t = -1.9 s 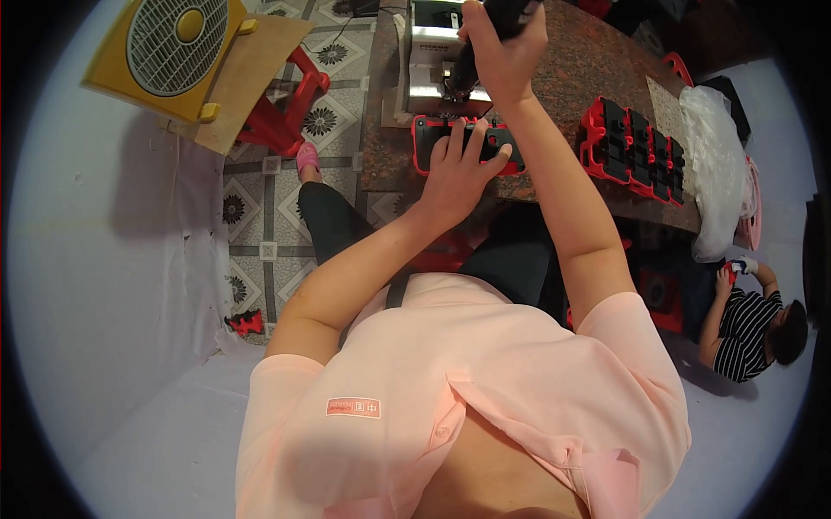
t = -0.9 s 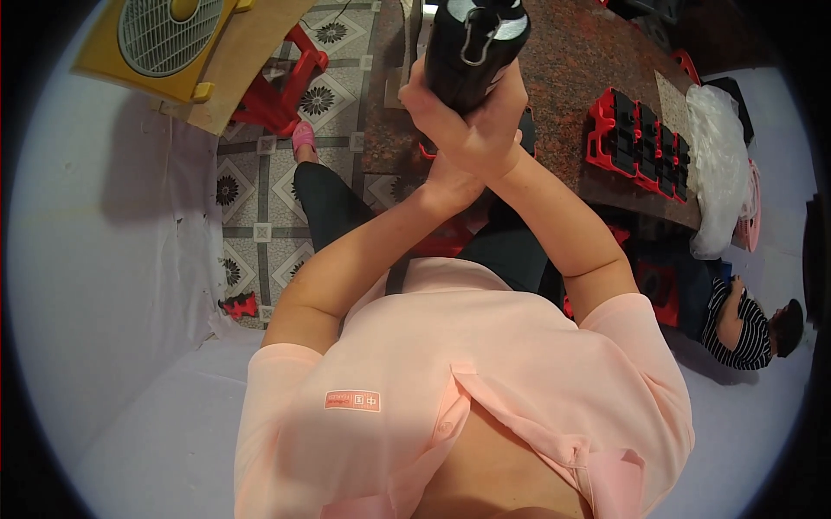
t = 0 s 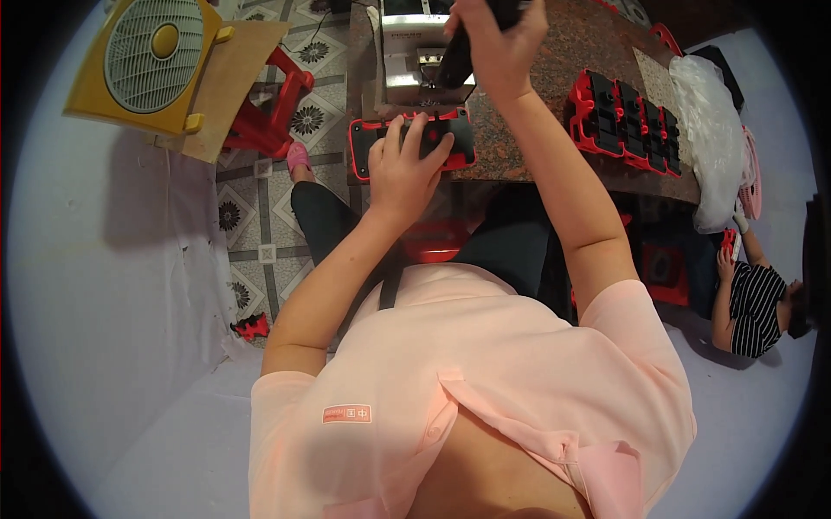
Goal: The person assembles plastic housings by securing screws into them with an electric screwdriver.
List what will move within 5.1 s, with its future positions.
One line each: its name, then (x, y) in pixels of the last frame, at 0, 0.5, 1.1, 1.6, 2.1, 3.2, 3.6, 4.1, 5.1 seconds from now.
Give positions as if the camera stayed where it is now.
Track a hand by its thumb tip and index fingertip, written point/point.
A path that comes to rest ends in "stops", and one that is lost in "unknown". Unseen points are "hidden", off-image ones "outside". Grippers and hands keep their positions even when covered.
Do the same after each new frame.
black electric screwdriver: (483, 23) (450, 20) (514, 30) (495, 24) (458, 23) (569, 109) (735, 304) (699, 213) (484, 10)
red and black plastic housing: (412, 144) (412, 146) (412, 145) (413, 144) (413, 145) (395, 152) (636, 247) hidden hidden
red and black plastic housing: (595, 113) (595, 113) (595, 113) (595, 113) (595, 113) (595, 113) (595, 113) (539, 136) (441, 122)
left hand: (432, 168)/(449, 137) (433, 169)/(449, 136) (434, 164)/(450, 135) (434, 159)/(449, 136) (435, 166)/(451, 134) (422, 160)/(436, 133) (614, 228)/(650, 215) (485, 171)/(501, 166) (454, 142)/(474, 127)
right hand: outside outside (476, 9)/outside (470, 9)/outside outside (527, 132)/(563, 76) (744, 299)/(750, 284) (697, 196)/(704, 185) (425, 12)/outside

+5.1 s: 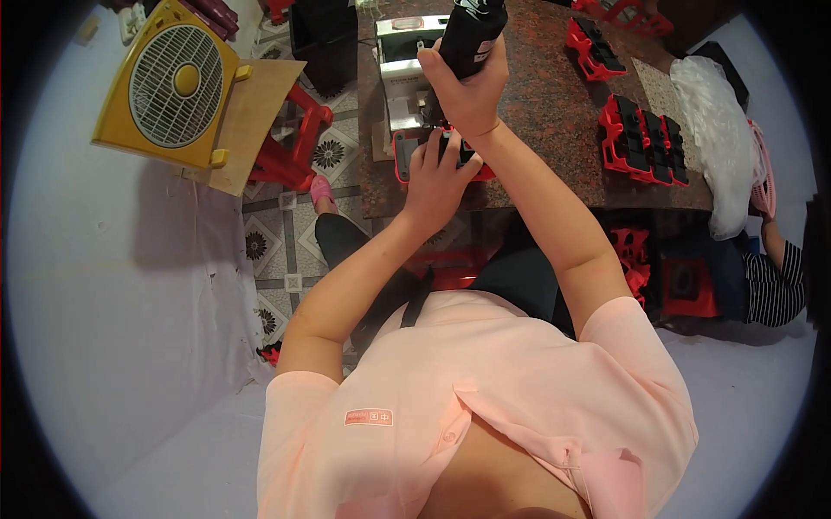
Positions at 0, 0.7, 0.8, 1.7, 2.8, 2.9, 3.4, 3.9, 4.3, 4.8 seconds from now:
black electric screwdriver: (467, 45) (437, 48) (425, 51) (448, 39) (441, 62) (435, 78) (407, 105) (457, 36) (429, 37) (531, 57)
red and black plastic housing: (444, 154) (444, 168) (444, 168) (447, 168) (448, 166) (446, 168) (442, 170) (447, 166) (440, 172) (422, 174)
left hand: (460, 172)/(477, 156) (462, 182)/(480, 165) (465, 181)/(480, 168) (464, 182)/(481, 164) (464, 184)/(483, 162) (467, 183)/(484, 162) (483, 176)/(478, 148) (467, 184)/(482, 163) (459, 189)/(475, 164) (445, 191)/(456, 165)
right hand: (413, 55)/(450, 35) (398, 36)/(418, 35) (387, 42)/(412, 37) (420, 13)/(442, 12) (428, 2)/(439, 20) (416, 35)/(416, 43) (343, 165)/(363, 94) (424, 25)/(441, 23) (389, 31)/(425, 14) (497, 37)/(511, 33)

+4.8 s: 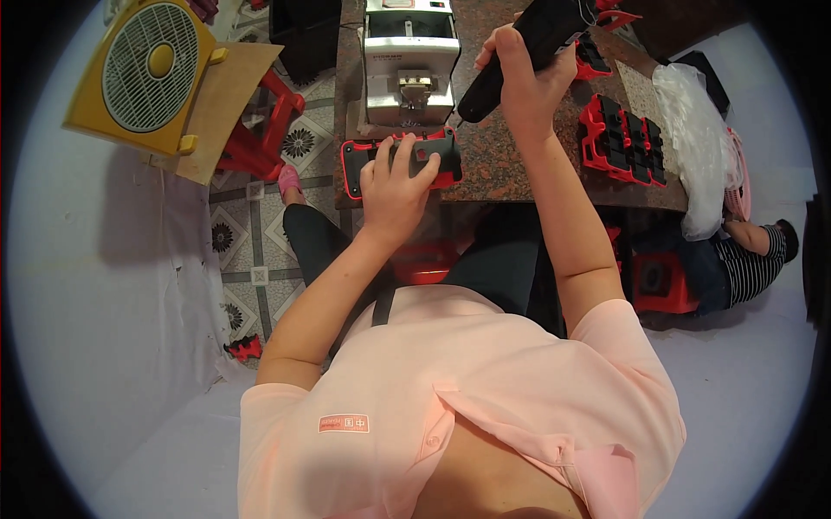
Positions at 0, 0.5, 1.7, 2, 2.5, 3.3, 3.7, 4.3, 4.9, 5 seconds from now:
black electric screwdriver: (530, 49) (498, 52) (543, 79) (539, 103) (561, 135) (676, 212) (652, 170) (642, 145) (667, 253) (675, 250)
red and black plastic housing: (605, 136) (605, 136) (605, 136) (605, 136) (605, 136) (619, 141) (591, 131) (517, 106) (505, 105) (505, 105)
red and black plastic housing: (635, 145) (635, 145) (635, 145) (635, 145) (635, 145) (635, 145) (616, 144) (555, 119) (547, 116) (547, 116)
red and black plastic housing: (654, 152) (654, 152) (654, 152) (654, 152) (654, 152) (654, 152) (642, 154) (597, 121) (584, 124) (584, 124)
red and black plastic housing: (588, 54) (588, 54) (588, 54) (588, 54) (588, 54) (588, 54) (588, 54) (588, 54) (607, 67) (626, 99)
left hand: (422, 183)/(436, 156) (422, 180)/(434, 158) (422, 177)/(436, 157) (420, 180)/(435, 159) (414, 180)/(426, 154) (596, 170)/(627, 148) (568, 163)/(591, 146) (526, 117)/(534, 95) (609, 86)/(615, 68) (610, 119)/(625, 101)
right hand: (498, 26)/(511, 24) (450, 45)/(481, 28) (519, 69)/(520, 40) (486, 108)/(507, 74) (518, 154)/(555, 103) (674, 198)/(675, 199) (641, 141)/(641, 144) (635, 119)/(636, 121) (662, 244)/(667, 230) (680, 243)/(679, 225)

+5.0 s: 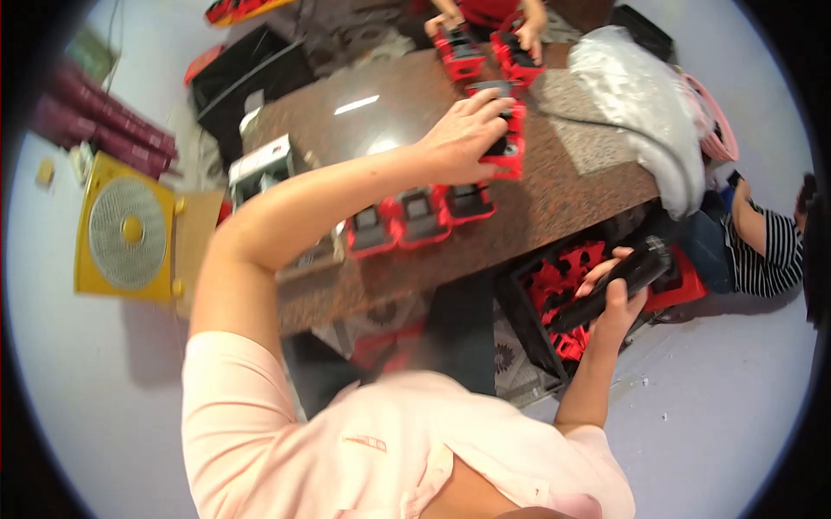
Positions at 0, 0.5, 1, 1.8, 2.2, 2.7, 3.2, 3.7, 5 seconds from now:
black electric screwdriver: (613, 285) (478, 271) (355, 238) (230, 223) (214, 240) (198, 252) (252, 206) (214, 280) (256, 187)
red and black plastic housing: (497, 130) (318, 307) (309, 284) (320, 286) (319, 288) (319, 287) (322, 286) (317, 285) (308, 274)
left hand: (489, 163)/(497, 132) (307, 356)/(304, 337) (272, 298)/(281, 283) (351, 296)/(337, 272) (353, 294)/(342, 275) (352, 295)/(343, 274) (352, 296)/(339, 273) (353, 289)/(340, 266) (336, 284)/(325, 259)
right hand: (613, 277)/(617, 248) (459, 260)/(467, 241) (312, 238)/(328, 188) (198, 219)/(216, 201) (193, 248)/(202, 230) (186, 279)/(190, 241) (227, 211)/(237, 196) (194, 291)/(200, 256) (229, 195)/(247, 173)

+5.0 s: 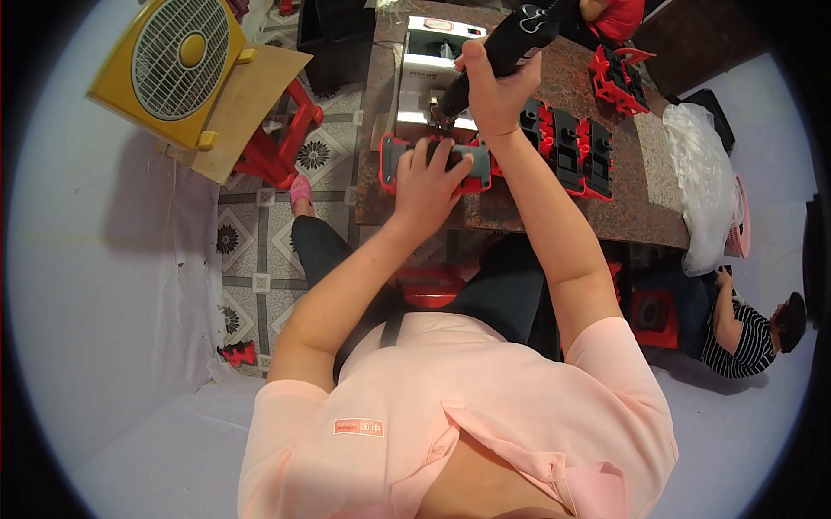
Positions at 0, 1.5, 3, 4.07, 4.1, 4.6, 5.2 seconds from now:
black electric screwdriver: (500, 54) (510, 8) (532, 86) (546, 100) (551, 108) (548, 131) (636, 242)
red and black plastic housing: (435, 166) (418, 183) (417, 182) (418, 178) (417, 178) (415, 184) (451, 195)
left hand: (455, 189)/(472, 158) (438, 208)/(452, 173) (439, 204)/(454, 171) (439, 202)/(454, 169) (436, 201)/(452, 169) (435, 203)/(452, 171) (441, 211)/(466, 176)
right hand: (463, 41)/(492, 37) (446, 8)/outside (483, 75)/(516, 63) (544, 72)/(540, 72) (557, 92)/(549, 86) (490, 126)/(527, 106) (615, 270)/(624, 218)

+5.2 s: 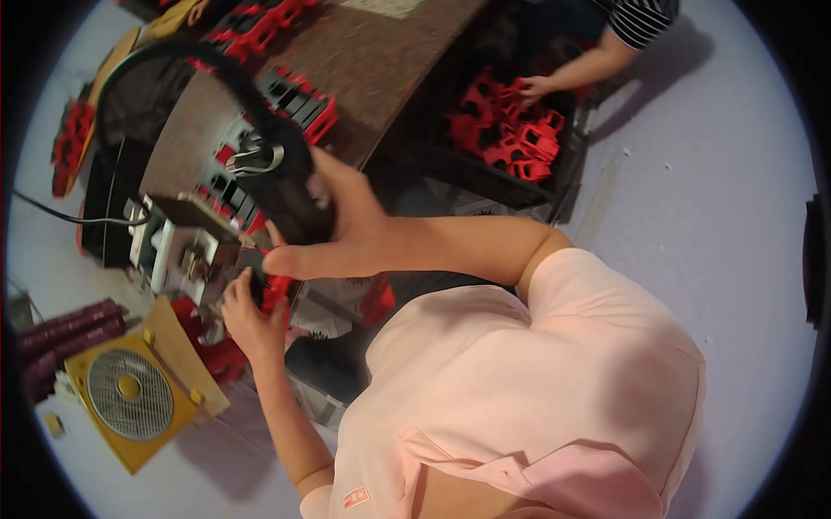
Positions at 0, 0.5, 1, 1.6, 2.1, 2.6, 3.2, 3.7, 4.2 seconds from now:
black electric screwdriver: (283, 184) (647, 147) (511, 122) (392, 162) (259, 182) (140, 252) (137, 245) (121, 299) (132, 324)
red and black plastic housing: (231, 201) (231, 201) (231, 201) (233, 191) (240, 273) (243, 274) (251, 279) stops
red and black plastic housing: (264, 285) (478, 160) hidden hidden hidden hidden hidden hidden hidden
left hand: (277, 296)/(250, 268) (483, 181)/(507, 147) (183, 278)/(163, 298) (282, 203)/(251, 184) (255, 324)/(254, 311) (267, 267)/(243, 247) (267, 274)/(246, 252) (268, 264)/(246, 249) (267, 264)/(251, 256)
right hand: (267, 279)/(256, 189) (629, 141)/(635, 106) (484, 124)/(487, 82) (362, 195)/(362, 115) (240, 222)/(234, 144) (135, 292)/(128, 247) (132, 275)/(129, 246) (107, 315)/(113, 297) (140, 360)/(123, 325)

